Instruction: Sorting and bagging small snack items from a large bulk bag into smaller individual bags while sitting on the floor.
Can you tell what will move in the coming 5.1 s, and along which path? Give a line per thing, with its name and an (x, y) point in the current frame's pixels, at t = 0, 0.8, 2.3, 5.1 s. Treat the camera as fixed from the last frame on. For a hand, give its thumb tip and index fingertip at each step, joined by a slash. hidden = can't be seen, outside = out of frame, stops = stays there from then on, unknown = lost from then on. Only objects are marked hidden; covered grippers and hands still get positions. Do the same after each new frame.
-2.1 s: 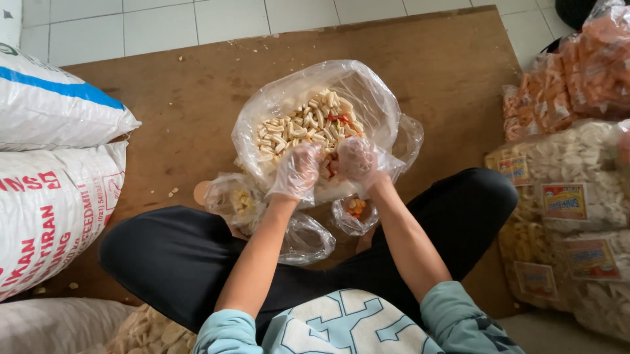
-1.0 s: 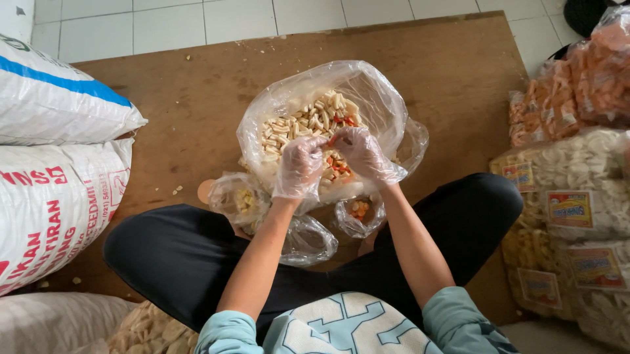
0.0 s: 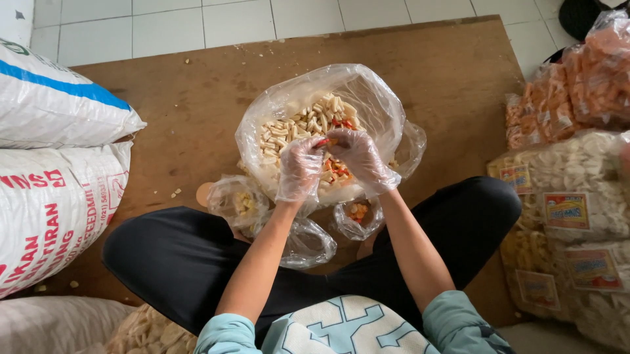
orange-red snack pieces: (326, 143) (334, 143) (381, 174) hidden
left hand: (327, 145)/(326, 142) (337, 147)/(333, 145) (369, 183)/(361, 187) (320, 166)/(317, 165)
right hand: (329, 150)/(327, 134) (336, 145)/(336, 133) (386, 174)/(383, 172) (345, 177)/(339, 164)

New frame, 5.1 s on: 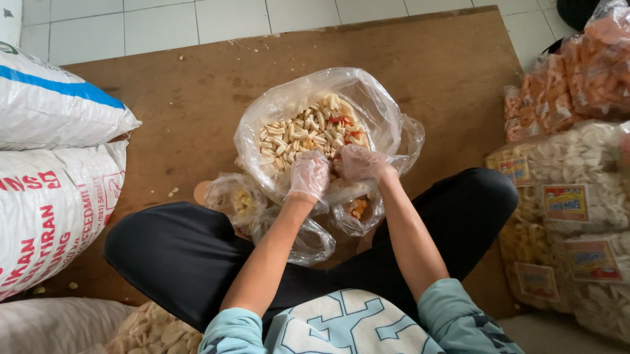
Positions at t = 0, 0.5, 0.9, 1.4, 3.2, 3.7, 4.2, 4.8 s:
orange and tan snack pieces: hidden (333, 145) (329, 138) (326, 137) (346, 135) (358, 127) (352, 126) (355, 147)
left hand: (318, 163)/(315, 163) (319, 165)/(320, 161) (317, 147)/(323, 138) (317, 146)/(321, 132) (305, 141)/(308, 143) (325, 159)/(325, 151) (330, 150)/(330, 146) (355, 155)/(357, 148)
right hand: (343, 174)/(337, 161) (322, 156)/(328, 141) (322, 151)/(324, 131) (333, 143)/(325, 129) (345, 136)/(338, 130) (361, 121)/(355, 117) (352, 130)/(352, 115) (362, 148)/(356, 137)

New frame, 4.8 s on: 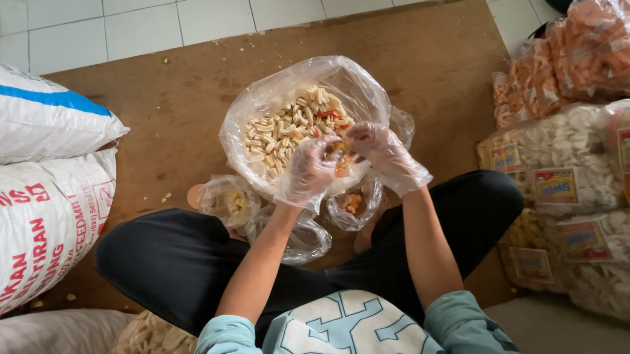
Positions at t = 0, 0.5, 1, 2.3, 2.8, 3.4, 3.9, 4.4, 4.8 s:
orange and tan snack pieces: (344, 145) (372, 173) (375, 178) hidden hidden hidden hidden hidden hidden
left hand: (344, 152)/(346, 145) (362, 180)/(355, 179) (372, 183)/(364, 189) (324, 157)/(325, 164) (319, 155)/(315, 164) (310, 152)/(306, 146) (287, 145)/(295, 136) (280, 141)/(282, 141) (300, 140)/(304, 136)
right hand: (351, 144)/(345, 135) (376, 169)/(375, 167) (377, 182)/(379, 182) (333, 152)/(327, 156) (345, 155)/(349, 157) (338, 149)/(335, 149) (314, 167)/(318, 164) (325, 140)/(328, 144) (316, 140)/(312, 136)

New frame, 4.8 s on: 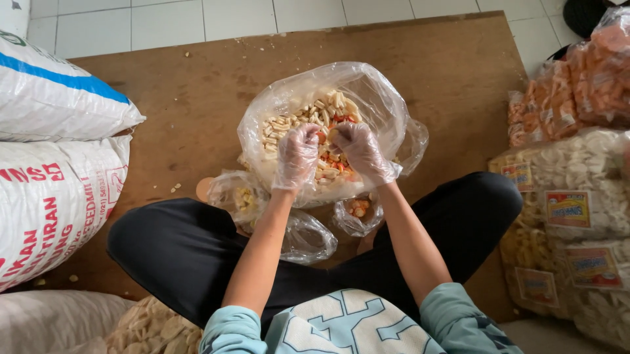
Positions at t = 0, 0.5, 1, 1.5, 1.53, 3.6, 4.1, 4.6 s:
orange snack pieces: (322, 136) (339, 139) (363, 152) (389, 179) (389, 180) hidden hidden hidden
left hand: (317, 136)/(321, 132) (342, 144)/(341, 142) (364, 156)/(362, 155) (383, 181)/(378, 182) (382, 182)/(378, 183) (315, 155)/(317, 141) (311, 153)/(313, 151) (321, 143)/(325, 139)
right hand: (333, 137)/(329, 133) (345, 144)/(342, 136) (371, 151)/(370, 144) (382, 183)/(395, 188) (382, 183)/(394, 190) (345, 181)/(358, 152) (346, 178)/(358, 149) (354, 151)/(351, 149)

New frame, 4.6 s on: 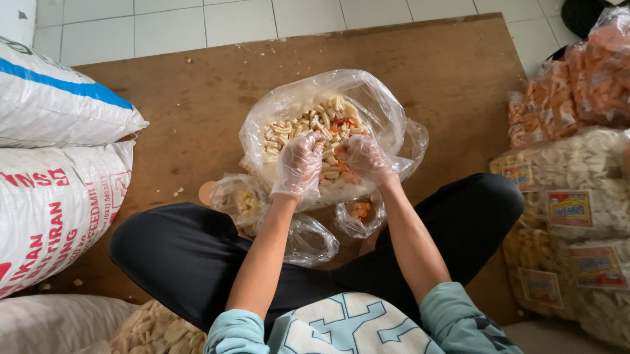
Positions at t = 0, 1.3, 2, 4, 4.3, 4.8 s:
yellow-orange snack pieces: (342, 150) (331, 142) (341, 143) hidden hidden hidden
left hand: (320, 145)/(324, 142) (334, 144)/(335, 138) (338, 145)/(342, 141) (325, 151)/(327, 155) (320, 157)/(323, 163) (320, 158)/(322, 167)
right hand: (354, 153)/(351, 151) (329, 145)/(329, 140) (340, 151)/(341, 145) (363, 151)/(368, 149) (342, 168)/(345, 149) (331, 150)/(339, 153)

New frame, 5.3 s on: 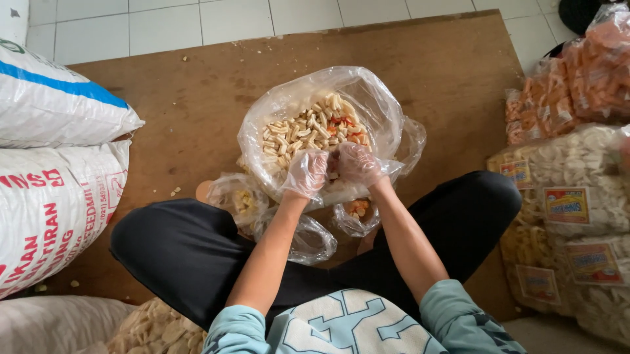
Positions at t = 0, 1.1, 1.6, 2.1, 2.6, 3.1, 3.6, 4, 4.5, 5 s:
orange snack pieces: hidden (328, 143) (328, 144) (346, 146) (370, 157) (386, 179) hidden hidden hidden hidden
left hand: (328, 157)/(322, 163) (333, 148)/(327, 150) (340, 146)/(333, 151) (359, 146)/(351, 149) (375, 160)/(366, 162) (383, 182)/(369, 182) (365, 167)/(360, 167) (326, 156)/(326, 163) (324, 159)/(321, 164) (326, 161)/(321, 161)
right hand: (337, 167)/(336, 162) (331, 143)/(330, 139) (333, 143)/(327, 143) (350, 144)/(346, 137) (375, 154)/(372, 153) (390, 172)/(389, 174) (382, 167)/(383, 168) (357, 152)/(358, 153) (340, 157)/(344, 152) (355, 158)/(356, 155)

